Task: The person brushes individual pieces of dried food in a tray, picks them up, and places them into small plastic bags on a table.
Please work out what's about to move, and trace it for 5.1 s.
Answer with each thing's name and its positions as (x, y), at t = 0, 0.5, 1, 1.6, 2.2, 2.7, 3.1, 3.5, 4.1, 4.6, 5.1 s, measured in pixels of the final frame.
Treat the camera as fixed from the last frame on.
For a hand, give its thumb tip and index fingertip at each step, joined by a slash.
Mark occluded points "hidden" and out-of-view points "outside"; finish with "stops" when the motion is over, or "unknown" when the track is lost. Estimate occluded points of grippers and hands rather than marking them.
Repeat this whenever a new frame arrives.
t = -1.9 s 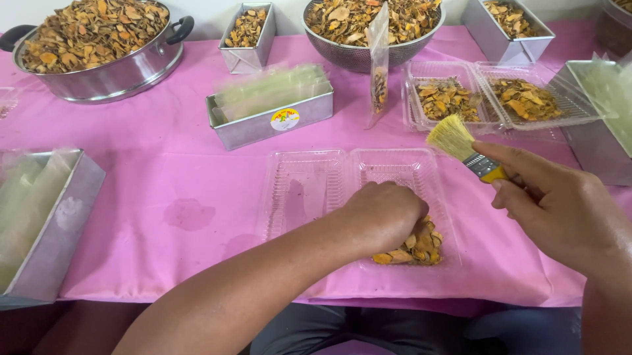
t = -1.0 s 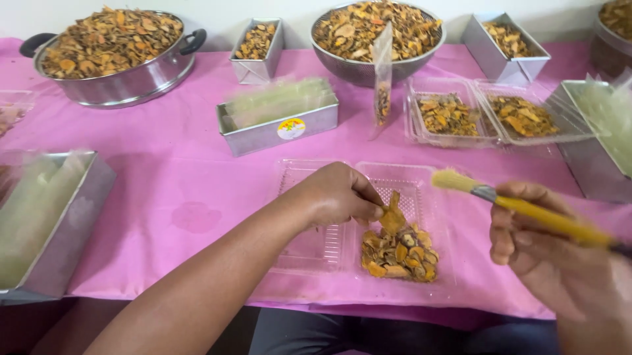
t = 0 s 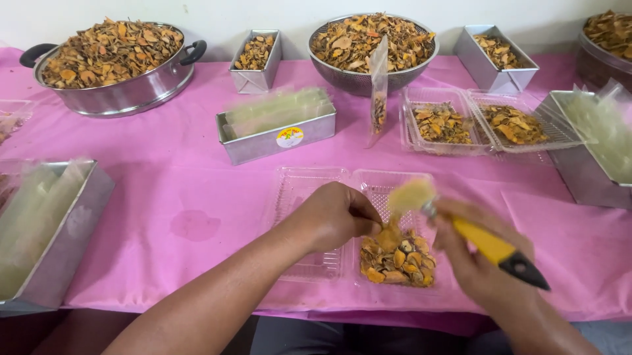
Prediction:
yellow-handled paintbrush: (468, 231) (486, 270) (568, 226) (552, 237) (533, 256) (478, 278) (517, 233) (527, 248) (502, 259) (518, 263) (496, 274)
large pointed dried slice: (389, 236) (389, 208) (388, 205) stops
round orange dried slice: hidden hidden hidden hidden (410, 248) (398, 232) (400, 205) (393, 202) (384, 197) stops
left hand: (376, 229)/(382, 228) (378, 210)/(380, 207) (379, 184)/(380, 189) (385, 257)/(383, 263) (403, 247)/(405, 248) (389, 234)/(397, 230) (394, 202)/(396, 203) (383, 190)/(378, 198) (340, 250)/(350, 265) (386, 235)/(393, 238) (395, 236)/(398, 230)
right hand: (441, 233)/(435, 210) (467, 257)/(455, 228) (576, 220)/(563, 209) (562, 236)/(550, 218) (541, 257)/(523, 235) (458, 272)/(455, 256) (518, 230)/(490, 225) (516, 239)/(502, 229) (480, 251)/(468, 233) (516, 262)/(497, 244) (480, 272)/(463, 250)

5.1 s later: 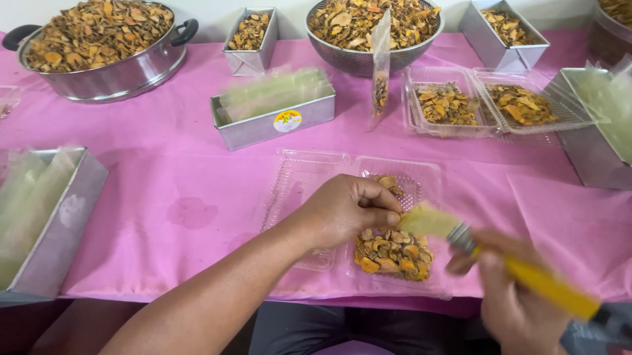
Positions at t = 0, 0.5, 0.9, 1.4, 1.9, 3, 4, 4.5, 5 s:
yellow-handled paintbrush: (504, 261) (535, 229) (505, 237) (572, 224) (567, 231) (557, 239) (465, 188) (526, 207) (495, 251)
yellow-brown dried slice: (403, 219) (401, 214) (411, 229) (402, 204) (394, 180) (394, 180) (394, 180) (394, 180) hidden
small orange dried slice: hidden hidden hidden hidden hidden hidden hidden (396, 216) (399, 203)
left hand: (398, 223)/(402, 216) (394, 218)/(404, 226) (399, 244)/(405, 260) (385, 185)/(391, 187) (363, 254)/(368, 268) (387, 279)/(390, 289) (392, 255)/(399, 266) (393, 230)/(409, 216) (393, 215)/(403, 199)
right hand: (487, 259)/(470, 236) (523, 234)/(510, 204) (476, 236)/(458, 216) (573, 217)/(567, 199) (576, 231)/(567, 207) (554, 236)/(549, 212) (447, 188)/(438, 171) (508, 204)/(503, 185) (464, 252)/(453, 224)

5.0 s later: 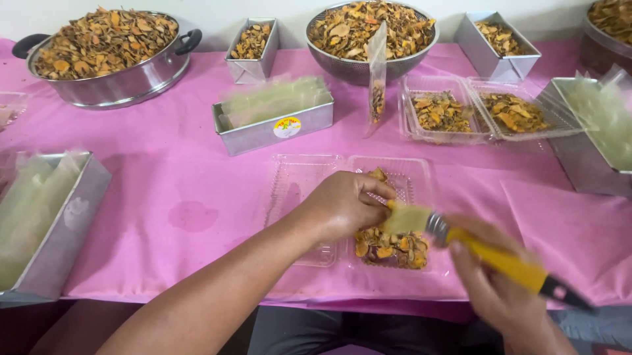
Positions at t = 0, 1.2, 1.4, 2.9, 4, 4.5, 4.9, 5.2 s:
yellow-handled paintbrush: (484, 250) (525, 220) (546, 228) (507, 251) (565, 228) (570, 238) (561, 238) (543, 239)
small orange dried slice: (392, 205) (393, 173) hidden hidden hidden hidden hidden hidden
left hand: (386, 216)/(396, 201) (387, 171)/(393, 172) (386, 170)/(378, 181) (352, 206)/(375, 217) (385, 176)/(378, 188) (368, 178)/(374, 196) (374, 199)/(373, 214) (372, 228)/(376, 237)
right hand: (454, 252)/(445, 225) (525, 216)/(502, 203) (558, 225)/(537, 208) (500, 252)/(486, 225) (587, 233)/(558, 213) (595, 243)/(564, 216) (586, 246)/(556, 218) (561, 241)/(536, 221)

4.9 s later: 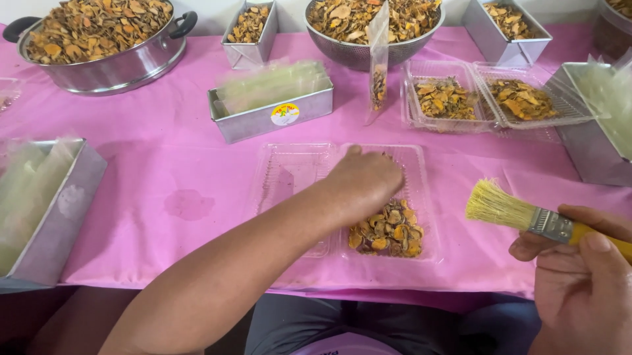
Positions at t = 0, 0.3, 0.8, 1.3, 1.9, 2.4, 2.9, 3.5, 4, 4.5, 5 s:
yellow-handled paintbrush: (565, 230) (546, 231) (459, 265) (521, 235) (532, 232) (533, 238) (529, 238) (526, 242) (513, 241) (492, 222) (527, 232)
left hand: (373, 189)/(371, 204) (370, 218)/(375, 227) (395, 200)/(401, 206) (385, 199)/(394, 200) (373, 160)/(365, 165) (363, 192)/(373, 196) (350, 206)/(362, 216) (356, 218)/(366, 219) (388, 209)/(390, 206) (381, 220)/(394, 225) (362, 170)/(359, 173)
right hand: (590, 238)/(561, 209) (565, 233)/(539, 212) (451, 263)/(442, 238) (504, 236)/(499, 213) (530, 231)/(516, 206) (532, 239)/(520, 215) (528, 239)/(518, 217) (526, 241)/(515, 217) (481, 236)/(478, 209) (484, 214)/(464, 207) (503, 223)/(493, 204)

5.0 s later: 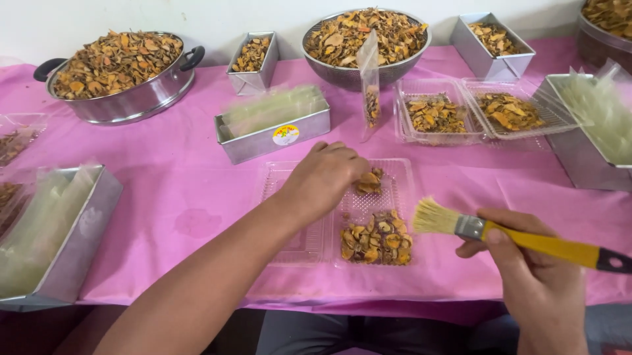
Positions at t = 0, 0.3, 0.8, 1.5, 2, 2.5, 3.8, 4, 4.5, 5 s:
yellow-handled paintbrush: (513, 239) (519, 240) (512, 245) (507, 243) (505, 248) (475, 260) (525, 238) (527, 236) (500, 266) (476, 236)
left hand: (358, 185)/(355, 188) (363, 175)/(360, 178) (359, 209)/(366, 226) (354, 214)/(369, 223) (362, 213)/(391, 201) (386, 222)/(392, 187) (365, 224)/(372, 241) (359, 227)/(372, 238) (387, 220)/(390, 229) (379, 232)/(391, 224)
right hand: (490, 230)/(480, 213) (509, 235)/(499, 216) (498, 240)/(492, 219) (495, 241)/(488, 220) (482, 245)/(475, 224) (472, 253)/(454, 243) (523, 237)/(522, 217) (527, 236)/(524, 216) (469, 255)/(468, 231) (475, 233)/(461, 224)

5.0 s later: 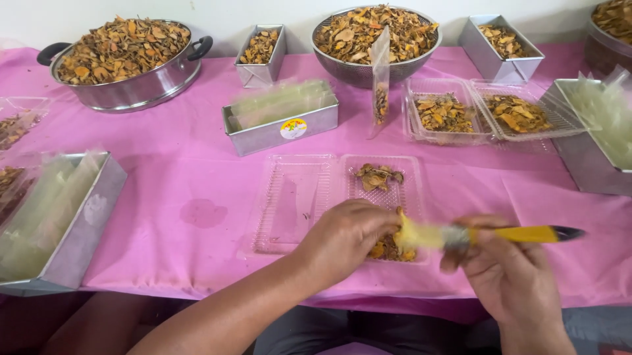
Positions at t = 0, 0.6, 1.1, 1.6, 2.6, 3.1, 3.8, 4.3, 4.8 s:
yellow-handled paintbrush: (488, 236) (526, 252) (529, 253) (522, 250) (521, 250) (476, 289) (531, 234) (535, 247) (543, 246)
thin brown dried slice: hidden hidden hidden hidden (391, 216) (387, 217) (413, 215) hidden hidden
left hand: (391, 229)/(403, 222) (360, 168)/(357, 172) (350, 210)/(354, 224) (351, 237)/(363, 254) (356, 223)/(401, 224) (384, 213)/(393, 185) (394, 219)/(410, 200) (369, 171)/(375, 171) (386, 194)/(394, 210)
right hand: (487, 233)/(474, 224) (514, 248)/(498, 226) (528, 252)/(514, 228) (525, 251)/(511, 229) (517, 249)/(508, 226) (449, 271)/(441, 250) (509, 237)/(493, 222) (516, 242)/(507, 221) (532, 241)/(522, 223)

